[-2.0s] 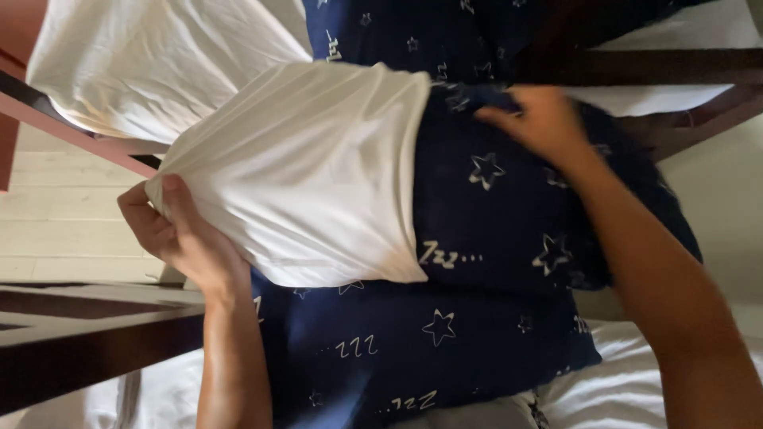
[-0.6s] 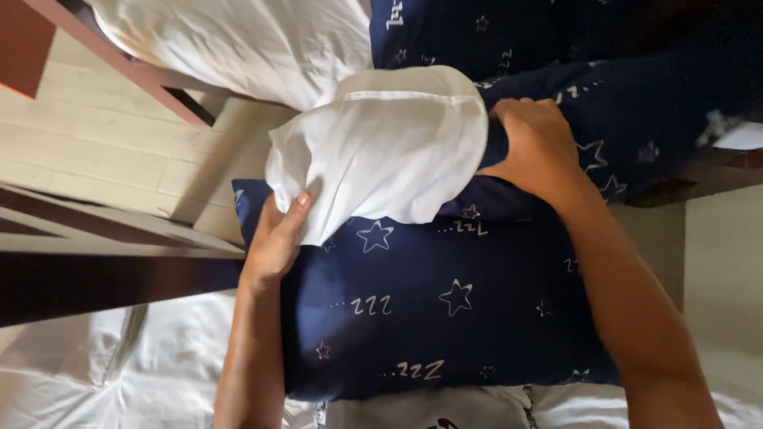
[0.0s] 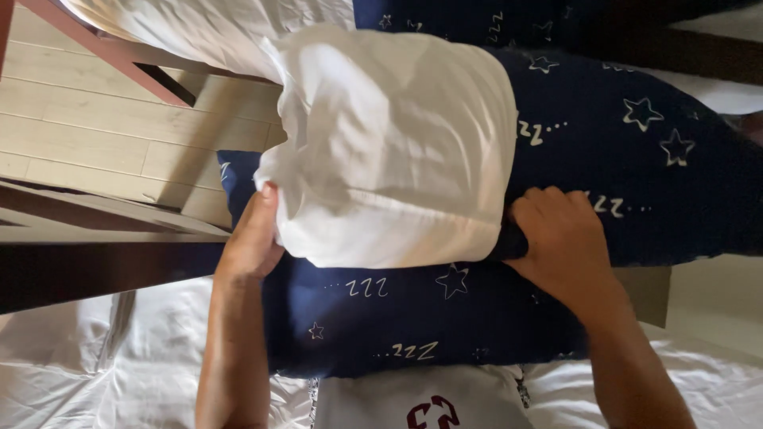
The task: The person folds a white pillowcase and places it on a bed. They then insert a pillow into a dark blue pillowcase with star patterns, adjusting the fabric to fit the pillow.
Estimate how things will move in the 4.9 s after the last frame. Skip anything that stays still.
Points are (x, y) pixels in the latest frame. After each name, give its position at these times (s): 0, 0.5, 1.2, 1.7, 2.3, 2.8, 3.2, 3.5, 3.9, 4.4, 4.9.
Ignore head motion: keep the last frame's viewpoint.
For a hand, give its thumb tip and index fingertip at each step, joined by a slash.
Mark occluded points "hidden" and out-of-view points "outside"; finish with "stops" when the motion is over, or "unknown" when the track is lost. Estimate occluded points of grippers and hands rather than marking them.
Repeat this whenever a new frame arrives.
white pillowcase: (391, 149) (390, 131) (383, 132) (395, 129) (417, 141) (376, 169) (391, 64) (373, 69) (393, 73) (369, 102) (394, 120)
dark blue star-patterned pillow: (584, 155) (612, 144) (587, 150) (582, 147) (612, 179) (562, 185) (637, 108) (609, 90) (620, 98) (596, 122) (630, 164)
left hand: (266, 184)/(297, 165) (293, 163)/(295, 161) (240, 148)/(242, 147) (309, 169)/(310, 161) (367, 163)/(339, 123) (283, 200)/(272, 190) (163, 145)/(171, 71) (244, 78)/(263, 53) (263, 134)/(230, 112) (283, 147)/(265, 80) (330, 178)/(290, 77)
right hand: (497, 249)/(516, 219) (504, 182)/(520, 176) (492, 195)/(502, 203) (509, 195)/(526, 185) (520, 287)/(506, 268) (481, 79)/(484, 79) outside (515, 119)/(570, 134) (537, 139)/(593, 157) (565, 201)/(619, 147) (527, 115)/(578, 113)

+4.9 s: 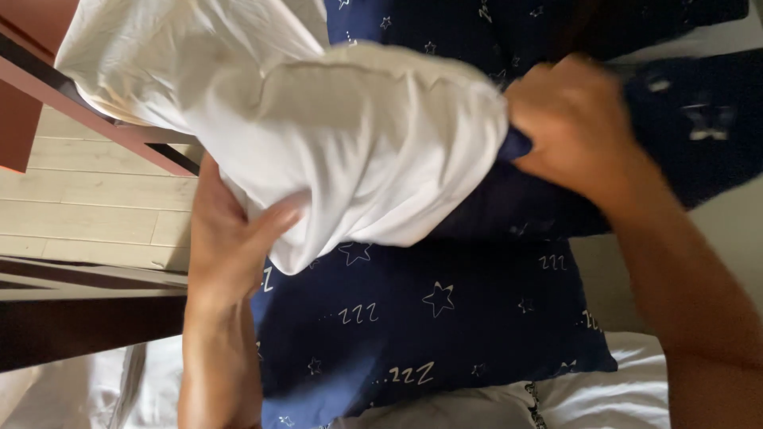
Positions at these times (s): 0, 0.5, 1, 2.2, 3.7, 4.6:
white pillowcase: (352, 149) (331, 178) (298, 170) (391, 143) (372, 84) (354, 147)
dark blue star-patterned pillow: (560, 167) (542, 174) (522, 182) (533, 145) (587, 105) (522, 145)
left hand: (298, 204)/(259, 122) (188, 194)/(197, 153) (187, 182)/(104, 169) (378, 191)/(365, 151) (193, 102)/(261, 87) (337, 189)/(314, 139)
right hand: (475, 133)/(520, 127) (500, 233)/(499, 218) (482, 204)/(481, 123) (511, 192)/(539, 135) (490, 169)/(529, 160) (460, 237)/(488, 226)

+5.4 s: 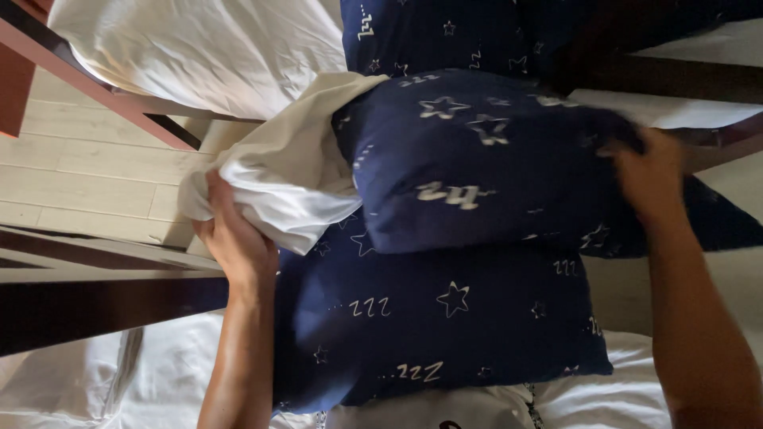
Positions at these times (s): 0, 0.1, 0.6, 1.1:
white pillowcase: (286, 167) (285, 165) (321, 159) (324, 190)
dark blue star-patterned pillow: (507, 161) (524, 159) (566, 101) (585, 79)
left hand: (208, 176)/(219, 163) (201, 179)/(211, 164) (224, 196)/(232, 179) (282, 196)/(293, 195)
right hand: (607, 146)/(608, 142) (669, 123)/(681, 111) outside/(729, 40) (738, 29)/(745, 22)

